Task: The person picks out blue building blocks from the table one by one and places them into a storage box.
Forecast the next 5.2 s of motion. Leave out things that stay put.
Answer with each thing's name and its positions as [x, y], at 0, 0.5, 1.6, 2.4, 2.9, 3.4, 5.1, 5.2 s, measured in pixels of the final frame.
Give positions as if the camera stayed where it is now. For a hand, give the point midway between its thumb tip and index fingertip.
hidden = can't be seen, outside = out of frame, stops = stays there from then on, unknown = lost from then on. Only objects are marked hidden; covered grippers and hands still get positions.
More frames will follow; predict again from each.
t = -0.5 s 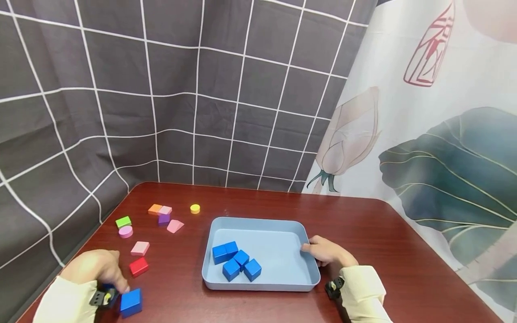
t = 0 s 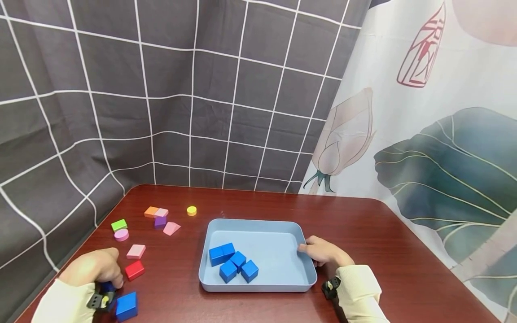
blue cube block: [116, 277] [124, 268] [224, 236] [251, 248] [257, 256] hidden [250, 258] [250, 258]

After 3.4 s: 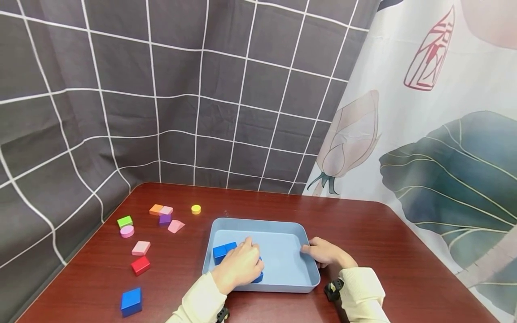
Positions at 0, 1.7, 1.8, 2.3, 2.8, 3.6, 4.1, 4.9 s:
blue cube block: [132, 301] [132, 301] [132, 301] [141, 292] [149, 284] [201, 249] [230, 229] [246, 241]
left hand: [261, 263] [182, 250] unknown

